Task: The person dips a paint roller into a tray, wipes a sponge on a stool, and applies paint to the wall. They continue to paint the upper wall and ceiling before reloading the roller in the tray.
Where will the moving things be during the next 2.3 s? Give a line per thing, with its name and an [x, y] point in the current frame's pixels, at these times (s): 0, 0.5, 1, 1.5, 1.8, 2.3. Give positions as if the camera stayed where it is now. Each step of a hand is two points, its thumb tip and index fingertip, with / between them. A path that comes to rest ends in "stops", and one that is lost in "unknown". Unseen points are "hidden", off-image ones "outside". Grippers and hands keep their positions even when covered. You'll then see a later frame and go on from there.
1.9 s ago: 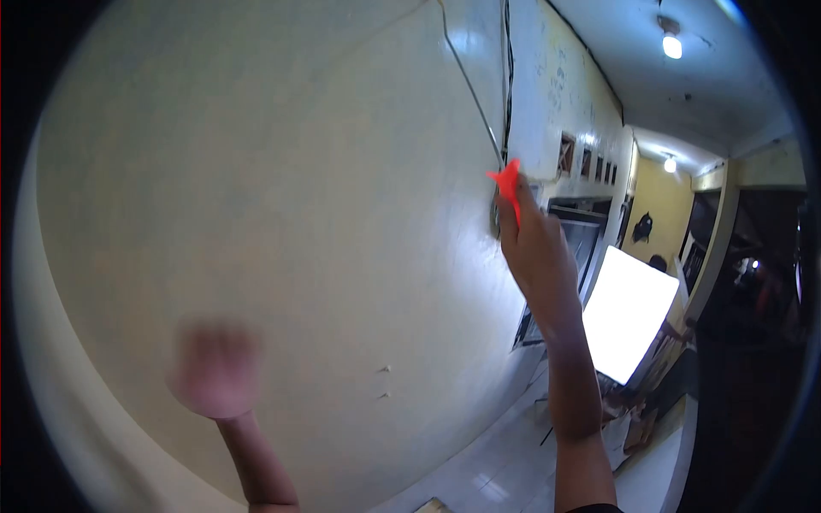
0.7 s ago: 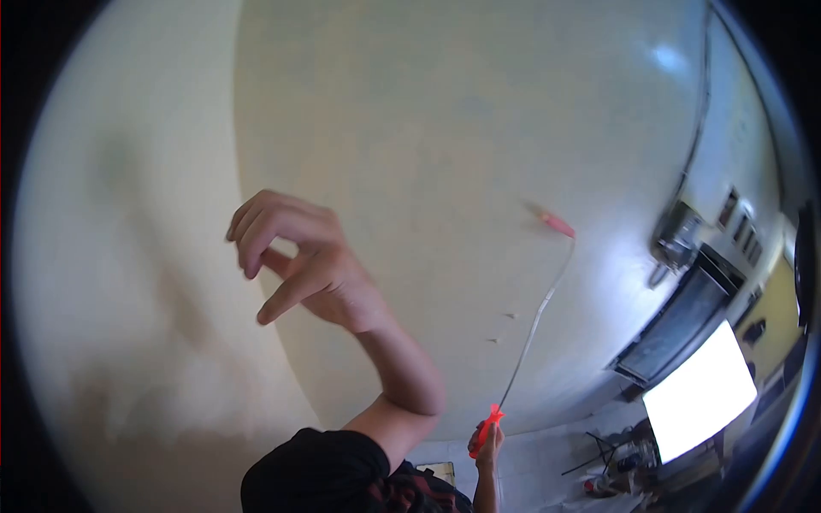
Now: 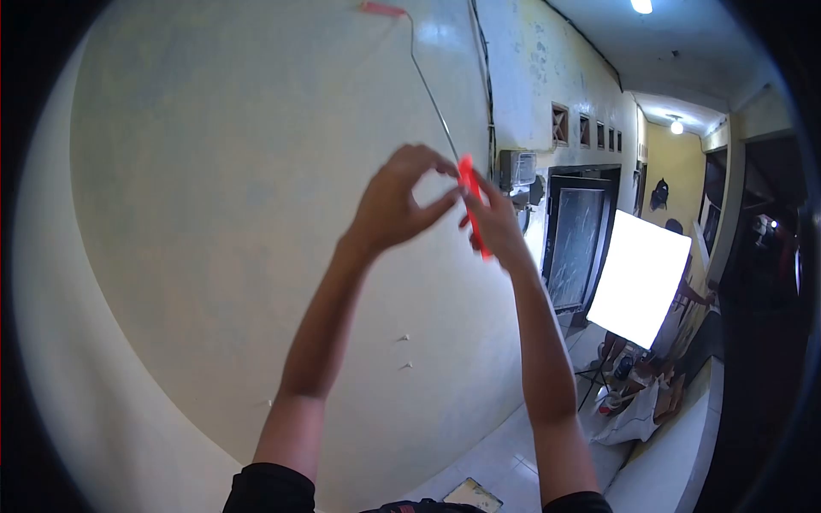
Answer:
paint roller with orange handle: [468, 176] [526, 323] [512, 226] [548, 220] [535, 97] [563, 27]
left hand: [452, 188]/[445, 172] [379, 354]/[380, 331] [416, 326]/[421, 290] [330, 349]/[327, 314] [349, 353]/[360, 325] [456, 74]/[457, 44]
right hand: [466, 193]/[469, 174] [525, 330]/[527, 306] [515, 245]/[518, 217] [552, 228]/[554, 205] [533, 98]/[532, 99] [563, 22]/[563, 37]

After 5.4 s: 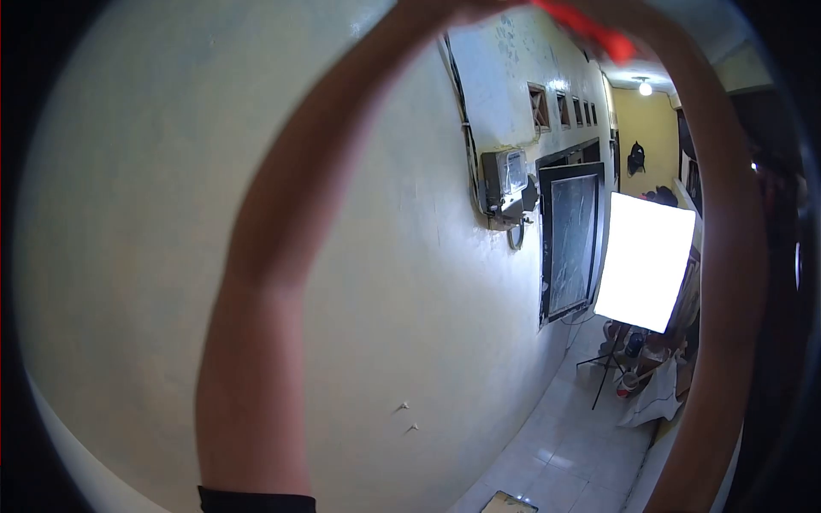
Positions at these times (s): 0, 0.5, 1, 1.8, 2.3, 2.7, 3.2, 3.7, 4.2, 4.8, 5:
paint roller with orange handle: [554, 8] [544, 411] [532, 62] outside outside outside outside outside outside outside outside
left hand: outside [536, 409]/[534, 378] [487, 57]/[478, 4] outside outside outside outside outside outside outside outside
right hand: outside [547, 428]/[550, 402] [506, 47]/[510, 41] outside outside outside outside outside outside outside outside

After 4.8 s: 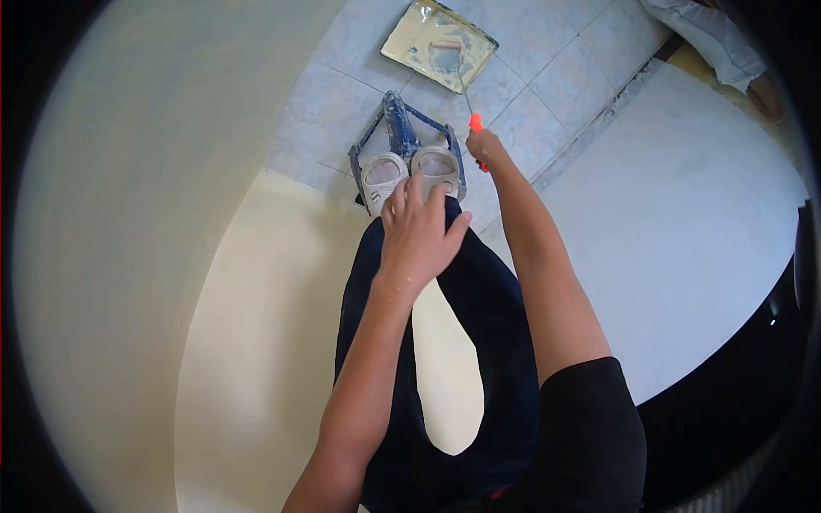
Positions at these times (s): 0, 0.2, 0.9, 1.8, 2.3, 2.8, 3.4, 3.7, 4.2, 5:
paint roller with orange handle: [476, 123] [484, 150] [488, 137] [484, 133] [481, 135] [488, 135] [599, 419] [630, 502] hidden hidden
left hand: [466, 216]/[447, 188] [469, 225]/[446, 195] [487, 243]/[456, 211] [470, 214]/[442, 196] [472, 224]/[450, 205] [478, 222]/[455, 203] outside/[378, 486] outside unknown
right hand: [471, 131]/[476, 148] [480, 151]/[485, 171] [483, 142]/[488, 161] [479, 139]/[487, 147] [478, 146]/[483, 151] [484, 143]/[489, 151] [591, 435]/[584, 419] outside/[613, 498] unknown

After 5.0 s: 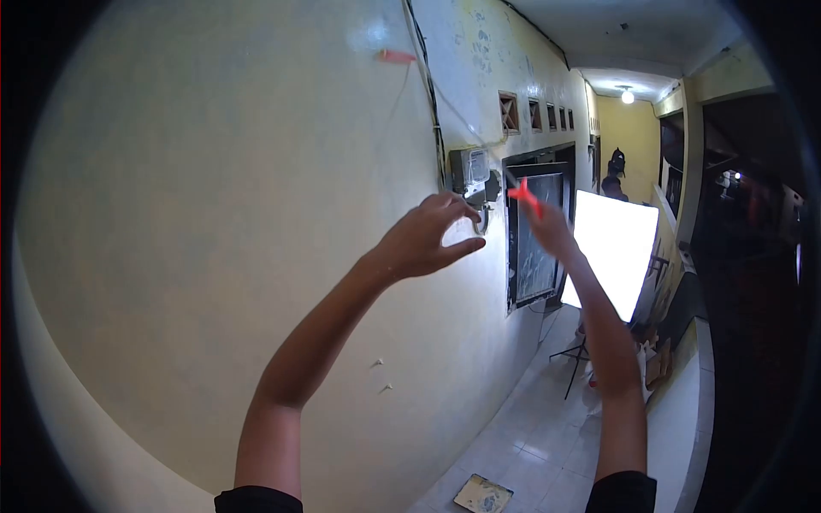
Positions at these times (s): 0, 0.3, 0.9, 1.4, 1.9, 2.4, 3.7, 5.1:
paint roller with orange handle: [526, 196] [539, 104] [502, 39] [518, 130] [532, 105] outside [485, 36] [482, 445]
left hand: [480, 244]/[473, 222] [461, 213]/[453, 191] [465, 208]/[457, 192] [400, 162]/[393, 149] [410, 137]/[405, 123] [425, 115]/[421, 103] [452, 89]/[446, 56] [474, 419]/[474, 413]
right hand: [522, 201]/[525, 208] [538, 112]/[560, 142] [501, 43]/[533, 78] [516, 134]/[538, 168] [532, 104]/[561, 137] outside/[503, 8] [478, 28]/[517, 58] [477, 452]/[487, 457]

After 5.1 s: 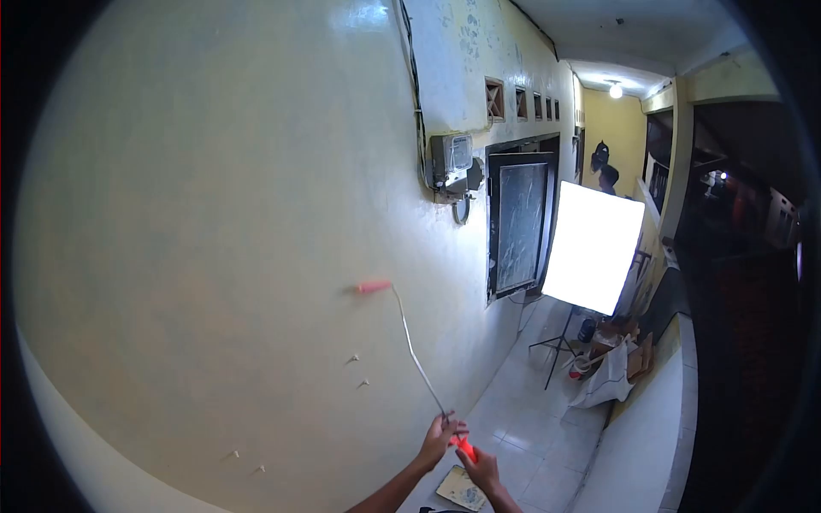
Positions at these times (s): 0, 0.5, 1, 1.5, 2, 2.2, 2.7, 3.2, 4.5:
paint roller with orange handle: [463, 445] [500, 249] [519, 169] [529, 226] [498, 61] [526, 159] [520, 14] [517, 376] [527, 157]
left hand: [454, 419]/[454, 412] [482, 209]/[486, 206] [495, 125]/[498, 129] [505, 180]/[504, 186] [472, 30]/[481, 41] [493, 114]/[502, 128] outside [486, 337]/[486, 337] [479, 103]/[489, 114]
right hand: [458, 452]/[468, 456] [507, 269]/[508, 258] [525, 182]/[526, 181] [540, 242]/[539, 238] [498, 71]/[516, 96] [530, 171]/[539, 192] [529, 35]/[554, 50] [519, 393]/[526, 381] [531, 188]/[538, 179]

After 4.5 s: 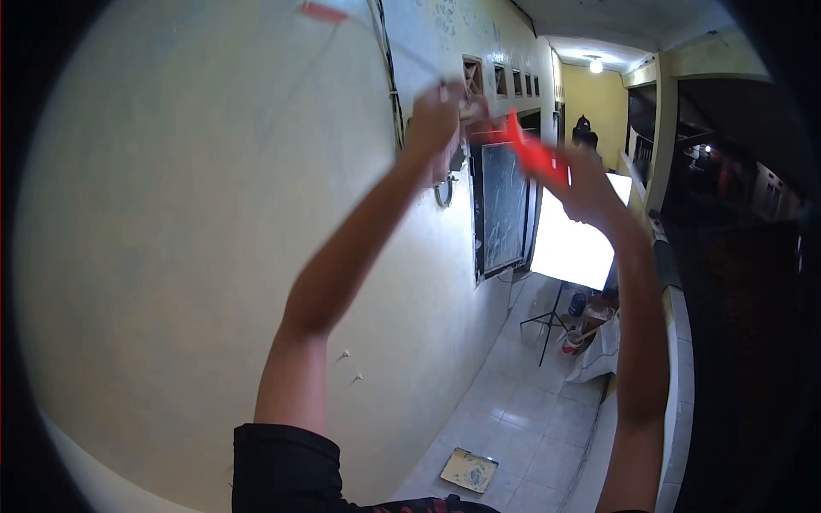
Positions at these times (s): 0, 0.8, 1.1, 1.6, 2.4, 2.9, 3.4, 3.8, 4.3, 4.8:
paint roller with orange handle: [517, 137] [506, 37] [515, 396] [498, 463] [469, 421] [457, 170] outside [517, 67] outside [502, 70]
left hand: [461, 80]/[472, 91] [452, 3]/[469, 10] [475, 365]/[477, 360] [468, 443]/[470, 435] [448, 391]/[444, 377] [430, 123]/[405, 115] [403, 53]/[385, 40] [338, 20]/[329, 13] [318, 26]/[310, 22] outside
right hand: [523, 171]/[530, 161] [508, 65]/[533, 70] [510, 414]/[518, 396] [495, 472]/[500, 465] [471, 432]/[466, 423] [463, 191]/[462, 163] outside [533, 85]/[524, 62] outside [529, 112]/[511, 63]

